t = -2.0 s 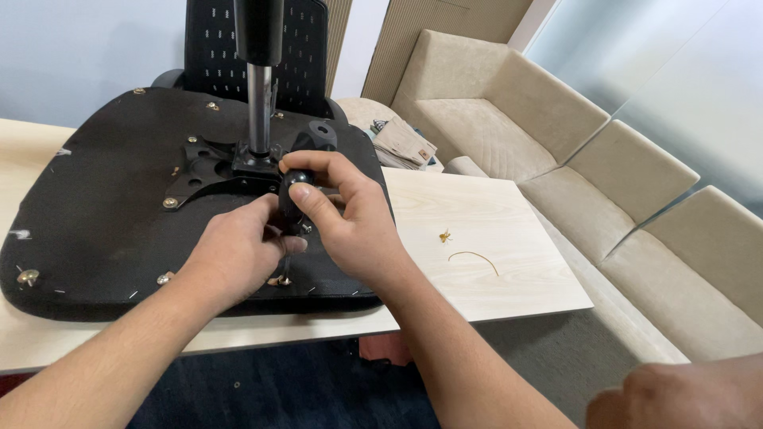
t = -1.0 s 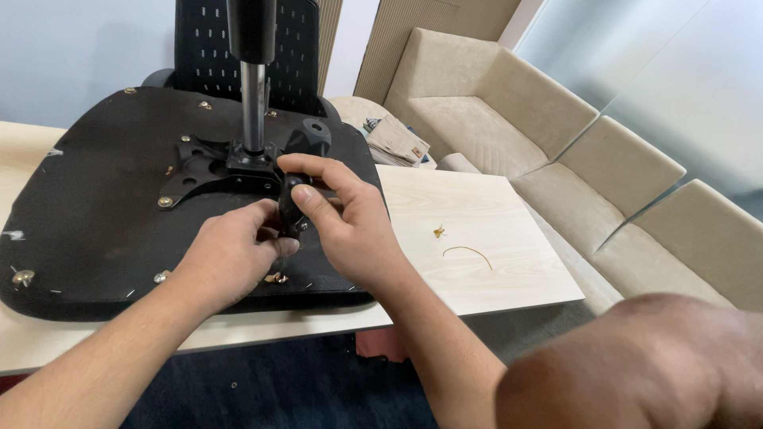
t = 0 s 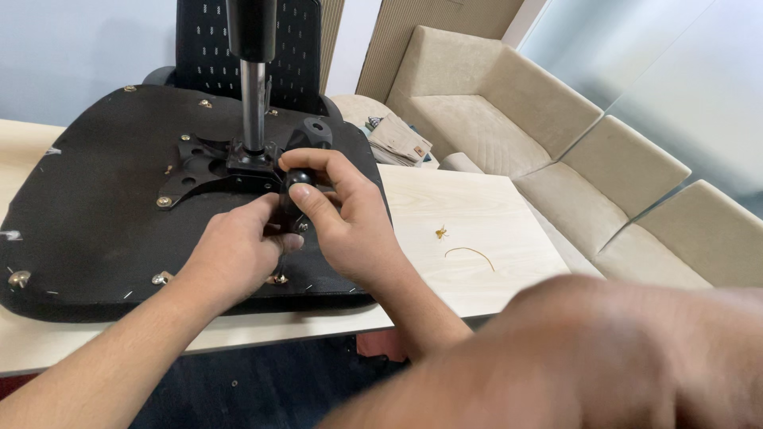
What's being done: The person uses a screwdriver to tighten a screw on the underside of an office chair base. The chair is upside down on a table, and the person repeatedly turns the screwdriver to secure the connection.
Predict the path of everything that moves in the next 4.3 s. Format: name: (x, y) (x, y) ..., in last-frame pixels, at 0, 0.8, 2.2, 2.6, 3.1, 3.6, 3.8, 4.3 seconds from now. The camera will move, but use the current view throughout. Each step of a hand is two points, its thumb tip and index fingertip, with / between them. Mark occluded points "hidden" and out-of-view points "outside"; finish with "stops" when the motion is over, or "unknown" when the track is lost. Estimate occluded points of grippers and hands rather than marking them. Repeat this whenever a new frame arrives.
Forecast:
left hand: (302, 236)/(292, 210) (309, 247)/(284, 227) (301, 241)/(286, 228) (303, 241)/(294, 219) (310, 244)/(296, 229) (310, 240)/(302, 224) (314, 246)/(297, 225) (313, 241)/(300, 231)

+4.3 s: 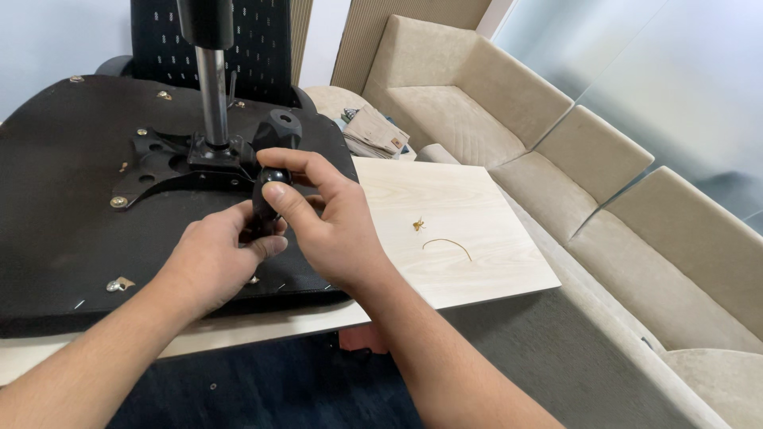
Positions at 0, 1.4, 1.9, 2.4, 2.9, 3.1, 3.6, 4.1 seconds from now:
left hand: (288, 239)/(274, 229) (283, 241)/(267, 218) (283, 244)/(265, 227) (285, 251)/(252, 237) (277, 242)/(258, 219) stops
right hand: (270, 190)/(262, 158) (272, 190)/(251, 159) (264, 192)/(258, 172) (261, 198)/(256, 169) (269, 189)/(252, 159) (265, 193)/(250, 161) (246, 201)/(247, 165) (267, 195)/(245, 162)

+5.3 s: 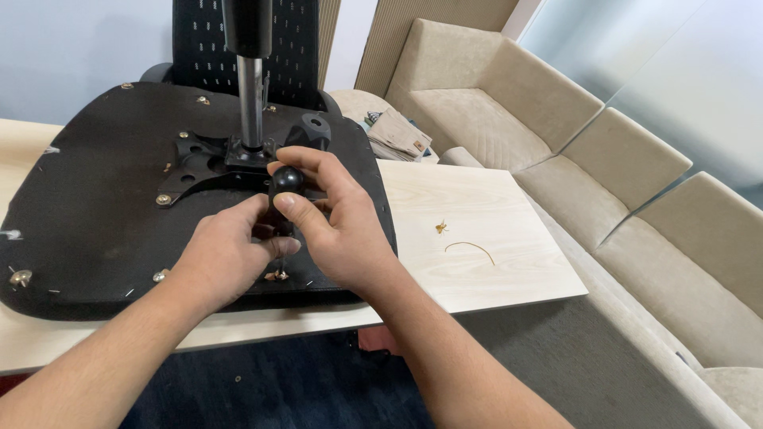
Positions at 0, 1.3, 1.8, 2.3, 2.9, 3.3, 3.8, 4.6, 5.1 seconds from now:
right hand: (283, 197)/(280, 154) (262, 210)/(269, 173) (261, 211)/(267, 175) (262, 211)/(268, 174) (263, 216)/(270, 177) (266, 216)/(271, 180) (279, 197)/(273, 164) (268, 189)/(271, 153) (265, 195)/(278, 159)

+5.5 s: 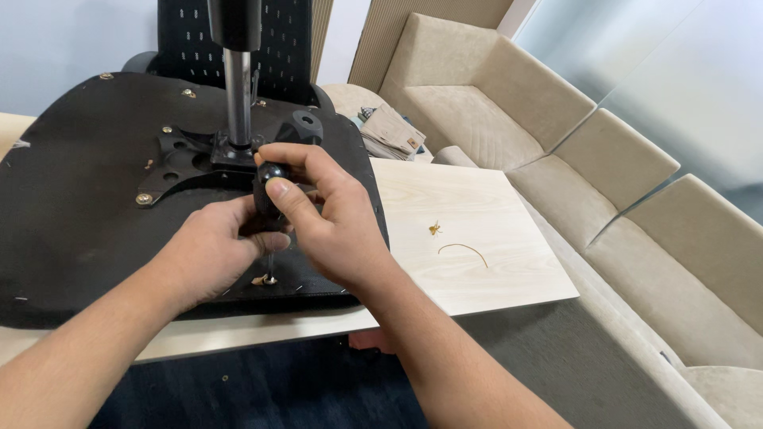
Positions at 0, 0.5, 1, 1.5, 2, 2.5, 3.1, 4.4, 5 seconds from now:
black-handled screwdriver: (269, 209) (279, 211) (281, 211) (283, 217) (292, 222) (284, 214) (278, 217) (288, 211) (285, 217)
left hand: (289, 238)/(280, 222) (277, 237)/(286, 219) (297, 237)/(289, 211) (306, 241)/(294, 221) (313, 261)/(287, 227) (297, 242)/(275, 222) (290, 241)/(274, 211) (290, 235)/(282, 217) (304, 255)/(268, 232)
right hand: (272, 186)/(263, 154) (285, 186)/(274, 147) (287, 190)/(275, 160) (291, 186)/(269, 174) (300, 189)/(285, 199) (283, 186)/(275, 180) (258, 177)/(259, 175) (287, 185)/(296, 161) (288, 185)/(283, 165)

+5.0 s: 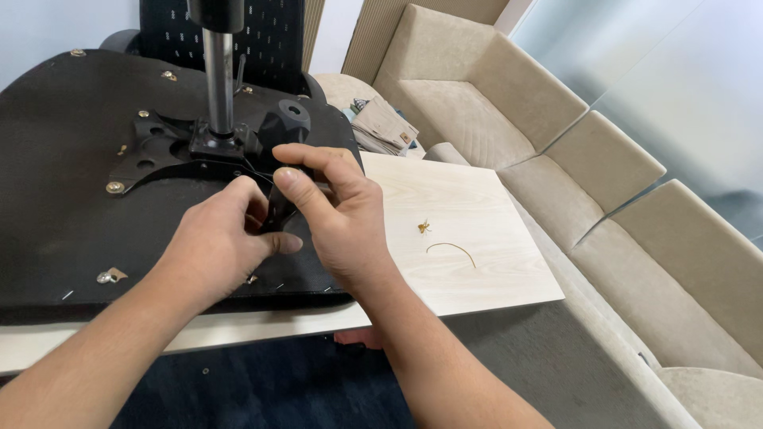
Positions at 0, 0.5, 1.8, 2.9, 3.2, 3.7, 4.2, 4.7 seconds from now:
left hand: (297, 248)/(260, 223) (298, 241)/(272, 215) (283, 227)/(287, 203) (296, 230)/(280, 216) (302, 232)/(277, 207) (289, 232)/(283, 213) (299, 239)/(276, 237) (298, 243)/(266, 238)
right hand: (284, 176)/(278, 155) (275, 183)/(275, 156) (302, 173)/(303, 144) (294, 175)/(285, 151) (289, 176)/(285, 154) (294, 181)/(286, 153) (288, 189)/(278, 162) (288, 194)/(282, 168)

